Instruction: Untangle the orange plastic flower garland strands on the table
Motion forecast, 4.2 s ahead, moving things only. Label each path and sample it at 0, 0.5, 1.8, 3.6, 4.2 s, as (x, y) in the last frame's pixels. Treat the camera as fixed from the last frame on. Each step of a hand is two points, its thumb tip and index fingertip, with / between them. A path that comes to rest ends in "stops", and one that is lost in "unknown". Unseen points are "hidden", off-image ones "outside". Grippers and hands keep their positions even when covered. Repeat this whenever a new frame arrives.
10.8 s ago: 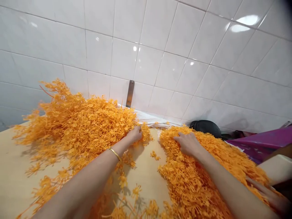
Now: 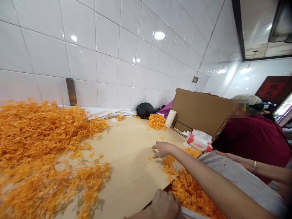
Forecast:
pile of loose orange flower pieces: (189, 189) (184, 189) hidden hidden (190, 162)
left hand: (177, 210)/(176, 206) (169, 204)/(169, 203) unknown
right hand: (154, 158)/(153, 151) (154, 148)/(156, 146) (146, 160)/(141, 150) (162, 129)/(162, 123) (143, 127)/(143, 129)

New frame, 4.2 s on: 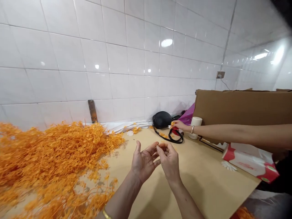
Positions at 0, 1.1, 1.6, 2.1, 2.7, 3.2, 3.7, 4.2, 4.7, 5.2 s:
tangled orange flower garland strands: (55, 161) (69, 157) (69, 159) (70, 159) (61, 162) (66, 166) (65, 165) (67, 161) (64, 162) (55, 168)
left hand: (142, 140)/(159, 144) (93, 180)/(88, 163) (106, 177)/(102, 183) (94, 199)/(95, 193) (87, 174)/(91, 169) (70, 141)/(66, 144) (76, 143)/(74, 146) (6, 106)/outside (61, 130)/(58, 132) (97, 151)/(98, 152)
right hand: (158, 146)/(159, 148) (112, 164)/(118, 150) (124, 153)/(122, 147) (118, 155)/(117, 158) (110, 154)/(109, 157) (108, 180)/(111, 164) (94, 168)/(95, 158) (94, 185)/(90, 167) (89, 188)/(92, 174) (131, 141)/(131, 141)

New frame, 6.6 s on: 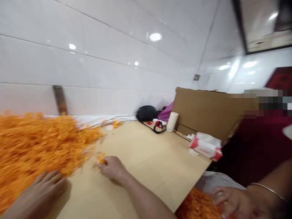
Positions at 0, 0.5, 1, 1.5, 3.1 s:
small orange flower sprig: (101, 159) (108, 155) (115, 150) (90, 162) (94, 165)
right hand: (101, 168)/(104, 170) (194, 190)/(192, 188) (151, 145)/(148, 148) (103, 162)/(93, 154) (101, 156)/(101, 159)

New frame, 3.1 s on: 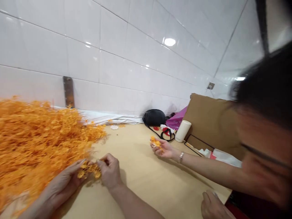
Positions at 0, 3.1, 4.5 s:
small orange flower sprig: (90, 170) (80, 171) (83, 172)
left hand: (89, 162)/(90, 158) (84, 157)/(83, 157) (85, 159)/(84, 160)
right hand: (100, 160)/(99, 163) (92, 164)/(98, 166) (107, 165)/(105, 163)

